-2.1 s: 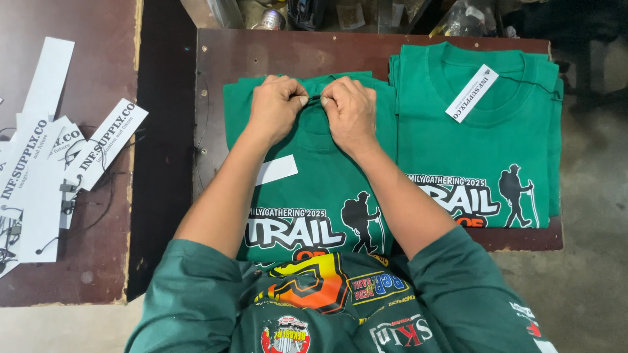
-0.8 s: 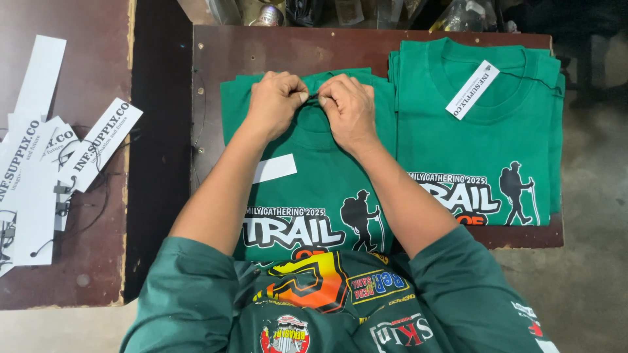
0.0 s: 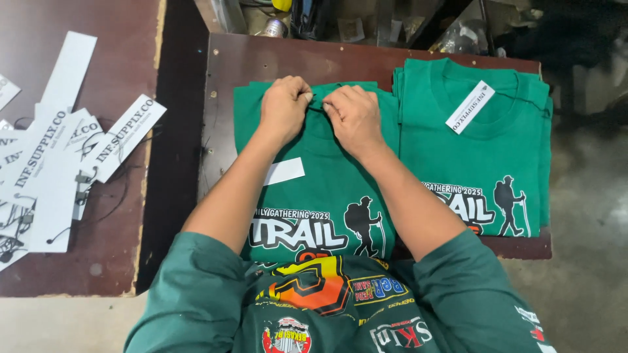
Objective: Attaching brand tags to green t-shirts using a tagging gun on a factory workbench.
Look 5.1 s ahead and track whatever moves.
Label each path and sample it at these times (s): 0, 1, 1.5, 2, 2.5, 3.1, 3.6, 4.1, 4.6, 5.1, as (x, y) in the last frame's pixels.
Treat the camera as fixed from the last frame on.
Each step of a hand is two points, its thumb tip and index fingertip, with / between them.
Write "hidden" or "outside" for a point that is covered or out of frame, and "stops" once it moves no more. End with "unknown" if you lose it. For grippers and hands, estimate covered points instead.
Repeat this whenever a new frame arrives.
right hand: (323, 105)/(326, 106) (322, 108)/(322, 111) (320, 110)/(325, 113) (320, 110)/(327, 115) (322, 104)/(324, 110) (316, 111)/(325, 116) (322, 112)/(329, 117) (332, 115)/(330, 108) (335, 108)/(337, 112) (335, 106)/(338, 111)

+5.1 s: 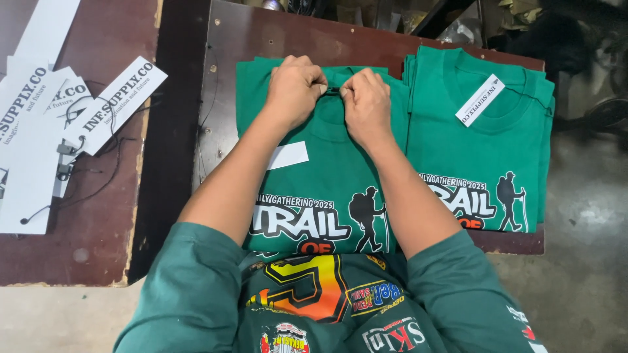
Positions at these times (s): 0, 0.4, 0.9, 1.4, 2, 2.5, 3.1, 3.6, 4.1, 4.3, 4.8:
left hand: (323, 86)/(322, 90) (324, 87)/(322, 91) (321, 85)/(321, 92) (322, 85)/(322, 92) (322, 85)/(321, 89) (326, 86)/(325, 87) (318, 87)/(318, 89) (323, 76)/(323, 77) (324, 88)/(320, 87) (325, 91)/(320, 90) (321, 73)/(319, 69)
right hand: (346, 90)/(348, 95) (346, 91)/(349, 96) (346, 90)/(348, 96) (345, 90)/(347, 95) (348, 91)/(349, 97) (345, 89)/(348, 96) (347, 91)/(349, 98) (345, 90)/(348, 96) (344, 90)/(347, 95) (342, 92)/(347, 85) (390, 85)/(394, 88)

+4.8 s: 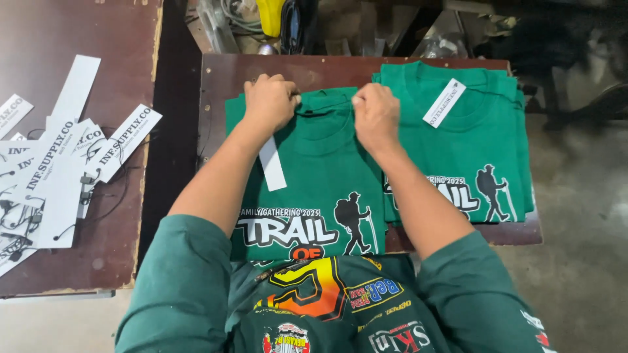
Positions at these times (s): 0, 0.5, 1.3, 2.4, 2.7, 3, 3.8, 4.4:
white brand tag with black string: (272, 164) (303, 145) (317, 127) stops
left hand: (296, 98)/(295, 95) (302, 106)/(296, 98) (301, 93)/(294, 95) (278, 104)/(269, 92) (275, 104)/(269, 94) (286, 105)/(281, 92) (286, 111)/(279, 103) (286, 111)/(279, 99)
right hand: (356, 99)/(359, 101) (410, 123)/(409, 129) (406, 123)/(406, 131) (404, 123)/(405, 129) (405, 121)/(405, 129) stops

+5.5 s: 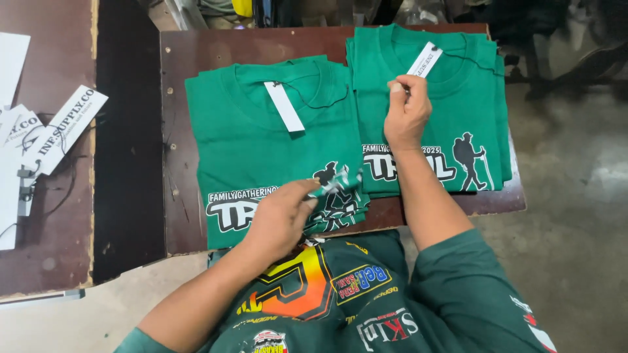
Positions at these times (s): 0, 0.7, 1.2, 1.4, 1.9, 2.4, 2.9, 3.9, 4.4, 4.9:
folded green printed t-shirt: (280, 152) (279, 151) (280, 153) (279, 153) (279, 152) (335, 116) (422, 115) (425, 110) (431, 120) (431, 120)
white brand tag with black string: (285, 107) (285, 107) (285, 107) (285, 107) (285, 107) (300, 78) (387, 53) (392, 53) (393, 56) (379, 63)
left hand: (313, 202)/(320, 186) (294, 203)/(299, 183) (302, 227)/(313, 210) (281, 231)/(294, 212) (254, 220)/(275, 204) (309, 200)/(322, 183) (419, 184)/(430, 168) (394, 212)/(395, 157) (432, 99)/(431, 66) (421, 47)/(427, 46)
right hand: (399, 83)/(398, 82) (360, 103)/(365, 83) (332, 111)/(337, 71) (336, 106)/(339, 74) (331, 106)/(337, 78) (379, 64)/(388, 17) (480, 81)/(488, 54) (449, 76)/(462, 54) (426, 93)/(449, 64) (431, 92)/(455, 66)

